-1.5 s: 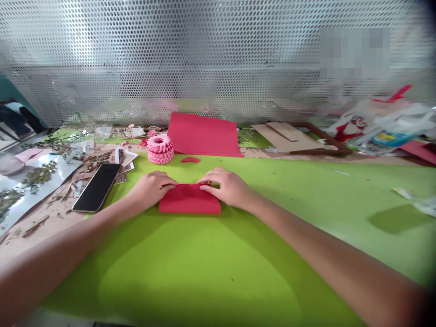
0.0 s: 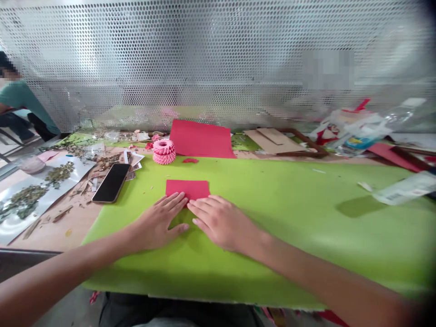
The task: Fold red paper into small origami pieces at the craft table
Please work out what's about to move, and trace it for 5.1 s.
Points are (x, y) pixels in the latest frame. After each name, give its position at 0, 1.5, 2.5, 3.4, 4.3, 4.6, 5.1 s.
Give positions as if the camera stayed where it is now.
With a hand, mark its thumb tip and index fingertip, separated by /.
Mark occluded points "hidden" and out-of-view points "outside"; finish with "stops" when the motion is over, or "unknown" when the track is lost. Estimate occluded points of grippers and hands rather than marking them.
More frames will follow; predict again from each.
red paper sheet: (188, 191) (190, 190) (196, 181) (195, 184) (190, 183) (184, 188) (180, 187)
left hand: (188, 227)/(190, 198) (190, 203)/(191, 201) (187, 182)/(193, 173) (182, 178)/(183, 181) (165, 165)/(169, 151) (165, 166)/(168, 157) (168, 172)/(174, 160)
right hand: (195, 219)/(187, 208) (207, 210)/(204, 205) (205, 180)/(203, 181) (209, 179)/(207, 180) (201, 196)/(205, 197) (198, 201)/(192, 194) (198, 185)/(195, 189)

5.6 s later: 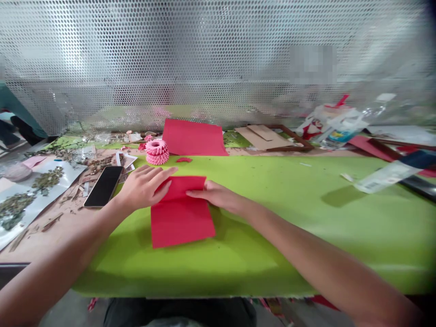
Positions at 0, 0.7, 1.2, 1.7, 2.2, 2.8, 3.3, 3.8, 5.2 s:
red paper sheet: (181, 209) (182, 183) (179, 187) (179, 196) (179, 196) (178, 199) (178, 198) (185, 200) (182, 182)
left hand: (167, 179)/(176, 166) (183, 195)/(186, 167) (183, 194)/(181, 172) (179, 196)/(179, 179) (178, 197)/(179, 178) (178, 197)/(179, 180) (173, 183)/(175, 178) (187, 196)/(184, 172) (163, 170)/(162, 169)
right hand: (184, 192)/(183, 193) (193, 174)/(188, 179) (193, 181)/(193, 172) (187, 195)/(184, 177) (187, 196)/(182, 180) (188, 193)/(183, 183) (194, 179)/(196, 184) (191, 180)/(187, 180) (200, 177)/(194, 177)

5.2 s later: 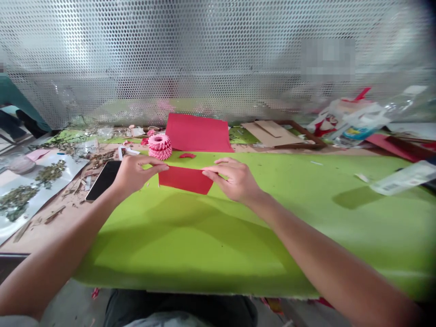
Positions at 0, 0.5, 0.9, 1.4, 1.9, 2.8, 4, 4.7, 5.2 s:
red paper sheet: (185, 179) (192, 183) (187, 176) (191, 182) (181, 175) (191, 177) (195, 197) (196, 198) (195, 191)
left hand: (166, 166)/(165, 165) (187, 180)/(189, 178) (161, 165)/(163, 168) (179, 177)/(181, 181) (174, 171)/(173, 160) (155, 182)/(176, 180) (186, 193)/(194, 180) (191, 195)/(190, 177) (192, 200)/(192, 181)
right hand: (204, 174)/(197, 174) (195, 181)/(194, 181) (204, 173)/(201, 174) (201, 179)/(199, 181) (198, 180)/(199, 185) (214, 196)/(208, 191) (199, 194)/(191, 178) (198, 190)/(191, 176) (199, 190)/(192, 175)

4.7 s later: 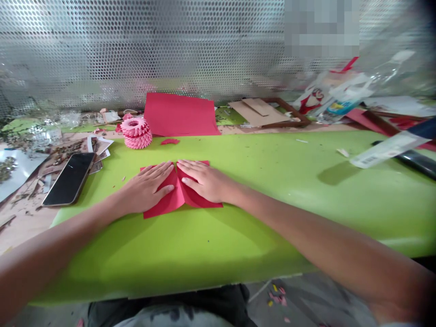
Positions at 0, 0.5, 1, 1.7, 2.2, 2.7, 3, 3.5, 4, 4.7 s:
red paper sheet: (180, 188) (178, 181) (193, 176) (193, 172) (204, 173) (204, 172) (204, 172) (204, 171) (203, 171) (172, 164)
red paper half sheet: hidden hidden (161, 180) (158, 174) (168, 165) (169, 165) (168, 165) (167, 165) (160, 151) (160, 151)
left hand: (174, 185)/(174, 165) (175, 191)/(176, 169) (176, 193)/(174, 168) (136, 139)/(148, 151) (136, 147)/(139, 153) (152, 170)/(153, 174) (161, 178)/(165, 173) (161, 181)/(166, 166) (160, 179)/(166, 166) (164, 162)/(164, 168)
right hand: (182, 179)/(174, 164) (183, 179)/(176, 163) (182, 185)/(176, 166) (181, 189)/(168, 171) (189, 159)/(185, 154) (171, 140)/(172, 138) (183, 147)/(183, 142) (204, 183)/(198, 151) (202, 171)/(199, 156) (174, 171)/(168, 167)

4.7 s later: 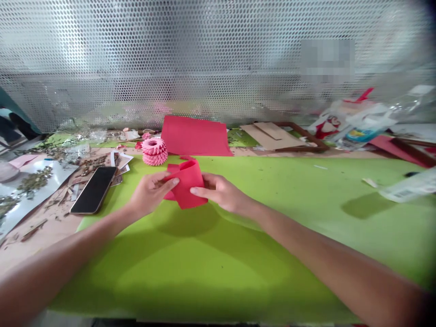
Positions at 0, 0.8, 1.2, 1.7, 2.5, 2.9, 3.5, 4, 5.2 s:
red paper sheet: (189, 184) (186, 189) (187, 193) (186, 194) (182, 212) (183, 221) (175, 188) (168, 177) (178, 189)
left hand: (180, 181)/(178, 186) (178, 179)/(176, 179) (181, 182)/(179, 183) (180, 180)/(177, 186) (188, 185)/(186, 182) (185, 193)/(185, 198) (164, 166)/(163, 172) (152, 157)/(151, 166) (167, 170)/(165, 156)
right hand: (189, 191)/(182, 185) (191, 183)/(186, 179) (193, 178)/(194, 183) (193, 180)/(194, 185) (186, 191)/(192, 202) (181, 201)/(189, 211) (186, 189)/(192, 200) (194, 180)/(194, 187) (188, 197)/(186, 199)

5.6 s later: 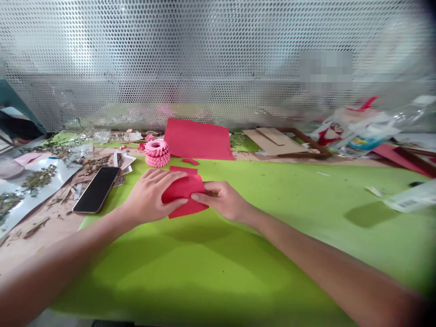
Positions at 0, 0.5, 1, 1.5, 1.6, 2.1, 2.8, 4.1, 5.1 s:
red paper sheet: (185, 194) (185, 195) (186, 195) (187, 188) (187, 191) (191, 195) (191, 205) (192, 200) (192, 195)
left hand: (186, 199)/(186, 176) (181, 195)/(184, 191) (185, 197)/(184, 191) (176, 183)/(179, 174) (182, 191)/(185, 181) (180, 194)/(182, 195) (186, 204)/(186, 205) (177, 195)/(180, 199) (174, 191)/(176, 193)
right hand: (191, 198)/(189, 202) (196, 197)/(195, 188) (197, 199)/(191, 195) (201, 190)/(201, 192) (197, 193)/(198, 196) (202, 197)/(201, 195) (193, 204)/(196, 207) (206, 198)/(200, 194) (209, 190)/(207, 191)

